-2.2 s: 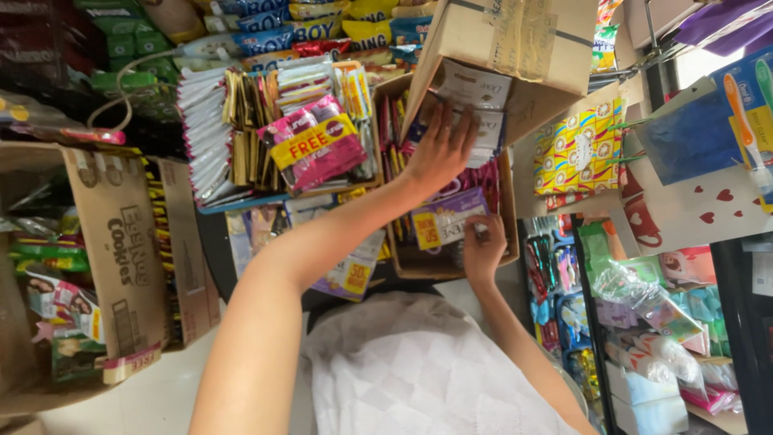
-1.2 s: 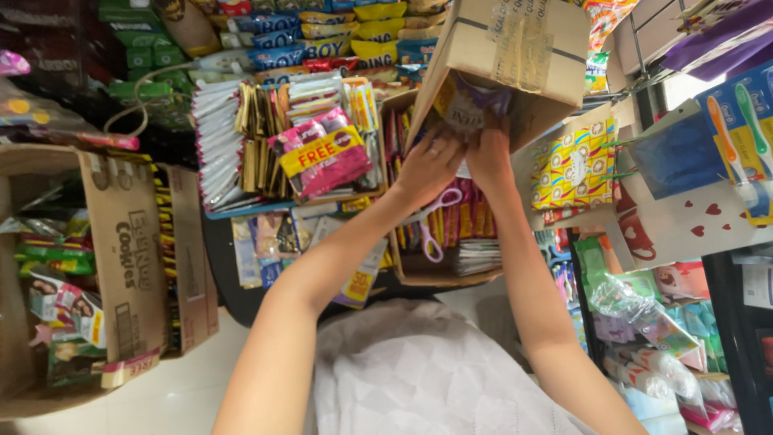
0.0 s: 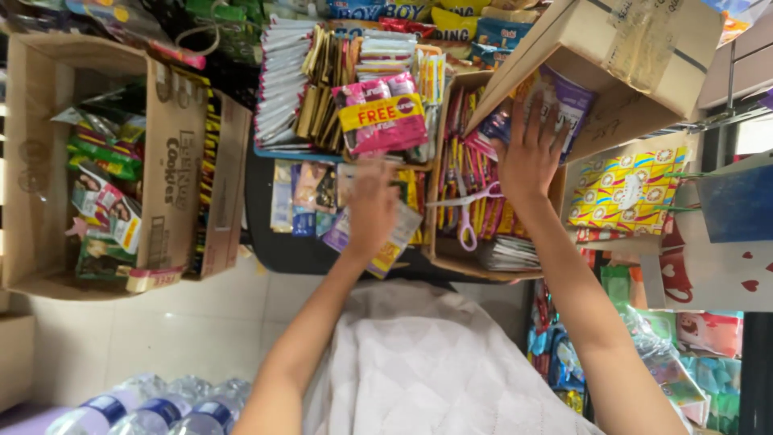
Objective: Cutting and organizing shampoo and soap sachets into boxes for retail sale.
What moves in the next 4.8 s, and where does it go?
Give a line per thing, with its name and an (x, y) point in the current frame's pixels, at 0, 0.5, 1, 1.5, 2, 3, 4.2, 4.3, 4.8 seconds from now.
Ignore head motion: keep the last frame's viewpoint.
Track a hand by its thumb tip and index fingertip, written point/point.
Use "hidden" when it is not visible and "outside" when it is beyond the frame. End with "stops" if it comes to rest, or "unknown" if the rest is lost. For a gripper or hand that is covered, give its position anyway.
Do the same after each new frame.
lilac-handled scissors: (466, 205) (466, 205) (466, 205) (466, 205) (466, 205) (501, 228) (508, 235) (508, 235) (502, 233)
strip of purple Pantene sachets: (380, 236) (373, 238) (371, 246) (393, 215) (387, 184) (302, 165) (346, 187) stops
purple Pantene sachet: (550, 109) (513, 132) stops
left hand: (392, 192)/(391, 163) (357, 235)/(342, 225) (376, 233)/(370, 230) (342, 217)/(338, 204) (365, 179)/(375, 168) (326, 191)/(285, 73) (335, 205)/(356, 45) (338, 208)/(354, 54) (339, 203)/(360, 48)
right hand: (492, 143)/(521, 99) (444, 207)/(453, 179) (373, 247)/(383, 191) (444, 173)/(447, 184) (472, 167)/(478, 159) (534, 270)/(497, 252) (515, 289)/(531, 252) (515, 287)/(537, 255) (513, 284)/(537, 258)

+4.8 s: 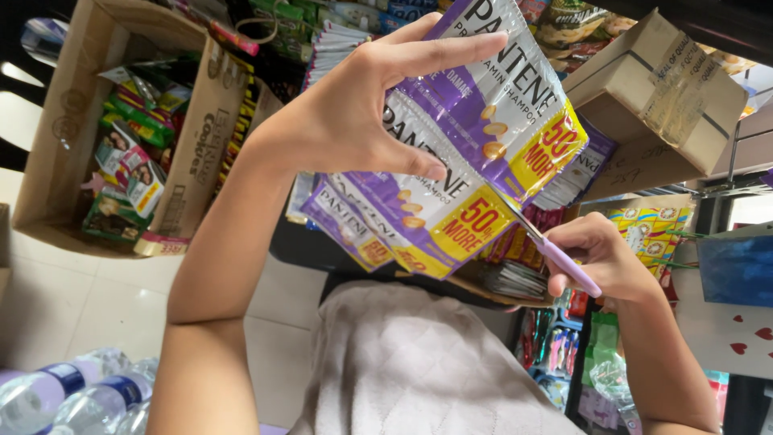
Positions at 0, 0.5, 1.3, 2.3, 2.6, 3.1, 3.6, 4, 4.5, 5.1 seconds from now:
lilac-handled scissors: (546, 244) (538, 247) (529, 246) (522, 245) (521, 242) (528, 250) (522, 249) (521, 247) (525, 247) (516, 244)
strip of purple Pantene sachets: (454, 163) (457, 169) (460, 179) (455, 203) (455, 203) (461, 207) (460, 213) (459, 218) (472, 235) (474, 247)
left hand: (429, 180)/(500, 46) (437, 193)/(513, 70) (443, 205)/(530, 69) (449, 214)/(549, 100) (450, 215)/(542, 98) (441, 218)/(540, 110) (452, 227)/(551, 123) (455, 230)/(546, 132) (469, 246)/(564, 158) (484, 255)/(547, 163)
right hand: (550, 292)/(571, 275) (544, 296)/(558, 280) (534, 295)/(555, 271) (528, 289)/(543, 268) (528, 288)/(544, 265) (542, 293)/(517, 265) (531, 294)/(506, 262) (535, 287)/(523, 267) (565, 299)/(520, 274) (528, 293)/(500, 265)

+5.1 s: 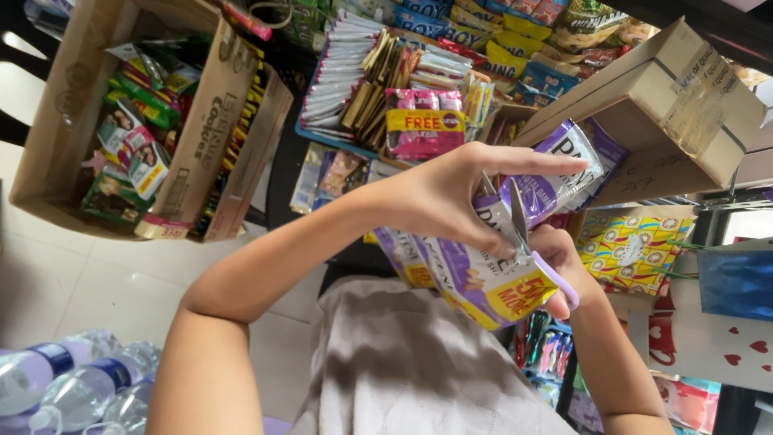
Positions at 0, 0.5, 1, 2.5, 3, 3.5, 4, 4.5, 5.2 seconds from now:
lilac-handled scissors: (529, 248) (526, 248) (525, 243) (543, 235) (543, 235) (543, 235) (543, 235) (543, 235) (513, 225)
strip of purple Pantene sachets: (489, 248) (484, 248) (465, 252) (492, 257) (487, 236) (487, 229) (475, 203) (445, 160) (432, 129)
purple Pantene sachet: hidden hidden (520, 159) (591, 151) (602, 158) (607, 156) (593, 156) stops
left hand: (498, 257)/(571, 167) (499, 258)/(569, 171) (479, 236)/(536, 147) (485, 239)/(546, 168) (483, 223)/(528, 141) (482, 215)/(518, 129) (485, 197)/(505, 131) (439, 154)/(441, 128) (414, 128)/(436, 83)
right hand: (536, 298)/(508, 268) (535, 298)/(512, 271) (523, 293)/(519, 261) (589, 168)/(592, 168) (565, 158)/(593, 142) (552, 155)/(581, 128) (490, 216)/(486, 209) (506, 256)/(510, 234) (520, 238)/(523, 223)

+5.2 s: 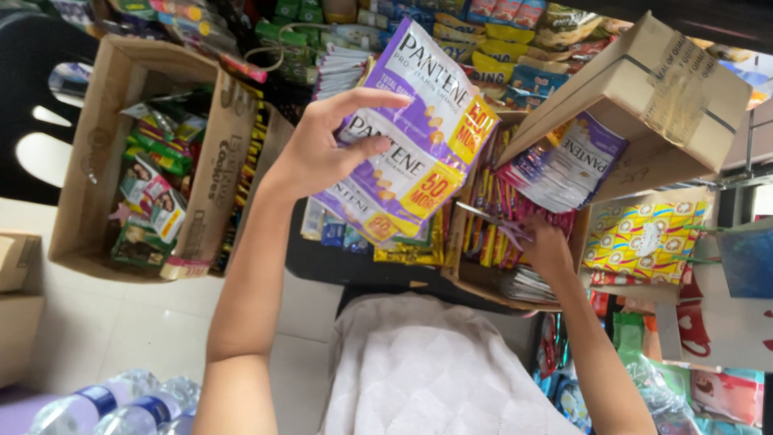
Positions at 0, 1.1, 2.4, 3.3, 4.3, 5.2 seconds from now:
lilac-handled scissors: (505, 226) (457, 263) (450, 260) (445, 262) (446, 263) (438, 272)
strip of purple Pantene sachets: (405, 145) (406, 153) (401, 158) (423, 176) (424, 206) (427, 218)
left hand: (388, 146)/(402, 103) (382, 152)/(399, 93) (383, 157)/(397, 94) (405, 182)/(436, 122) (414, 216)/(465, 149) (421, 227)/(475, 164)
right hand: (522, 237)/(524, 221) (510, 297)/(498, 266) (495, 291)/(503, 272) (493, 293)/(490, 273) (492, 295)/(470, 262) (492, 301)/(459, 252)

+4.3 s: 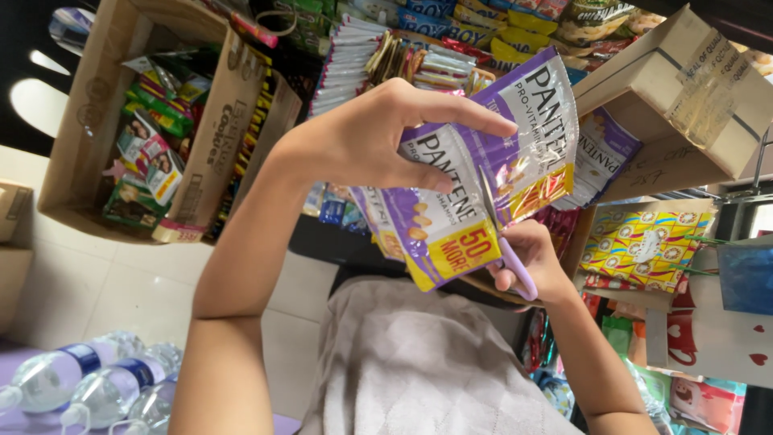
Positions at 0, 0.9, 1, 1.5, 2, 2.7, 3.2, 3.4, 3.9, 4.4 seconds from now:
strip of purple Pantene sachets: (459, 187) (459, 201) (458, 204) (457, 202) (457, 202) (454, 220) (453, 244) (458, 245) (451, 247) (435, 219)
left hand: (445, 198)/(512, 131) (451, 210)/(519, 148) (454, 210)/(520, 149) (449, 206)/(517, 147) (453, 207)/(517, 147) (454, 213)/(528, 149) (472, 232)/(534, 164) (477, 227)/(536, 162) (478, 227)/(537, 167) (447, 192)/(485, 111)
right hand: (506, 287)/(484, 254) (507, 293)/(474, 243) (508, 291)/(475, 238) (506, 285)/(482, 247) (497, 281)/(487, 249) (527, 284)/(494, 206) (510, 288)/(492, 219) (511, 284)/(497, 219) (499, 281)/(492, 232) (486, 264)/(491, 251)

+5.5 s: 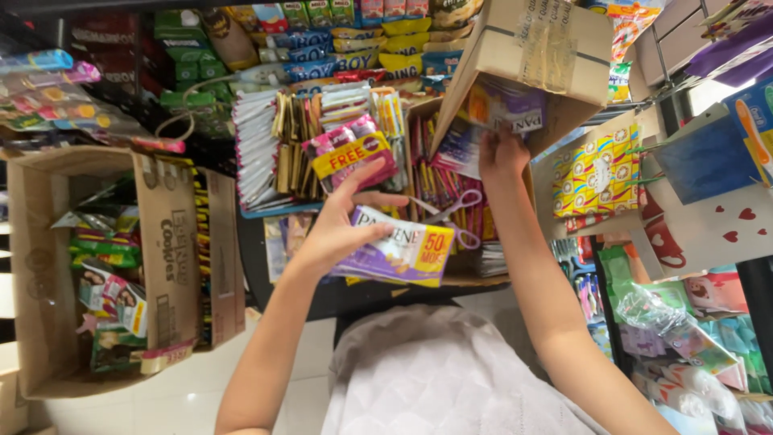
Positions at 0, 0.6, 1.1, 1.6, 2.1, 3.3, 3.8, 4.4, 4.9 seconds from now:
lilac-handled scissors: (449, 216) (449, 216) (449, 216) (449, 216) (446, 211) (425, 264) (429, 262) (425, 264) (425, 269)
strip of purple Pantene sachets: (393, 248) (391, 245) (386, 232) (363, 229) (309, 198) (257, 242) (252, 244) (255, 243) (279, 256)
left hand: (390, 232)/(382, 162) (382, 230)/(369, 163) (384, 221)/(364, 167) (357, 229)/(365, 198) (310, 221)/(279, 147) (259, 267)/(227, 174) (254, 267)/(221, 175) (253, 267)/(221, 172) (286, 286)/(270, 187)
right hand: (503, 122)/(506, 118) (454, 126)/(474, 94) (427, 217)/(416, 185) (475, 181)/(451, 180) (457, 220)/(468, 195) (458, 311)/(439, 280) (456, 306)/(451, 276) (445, 306)/(451, 280) (451, 311)/(426, 278)

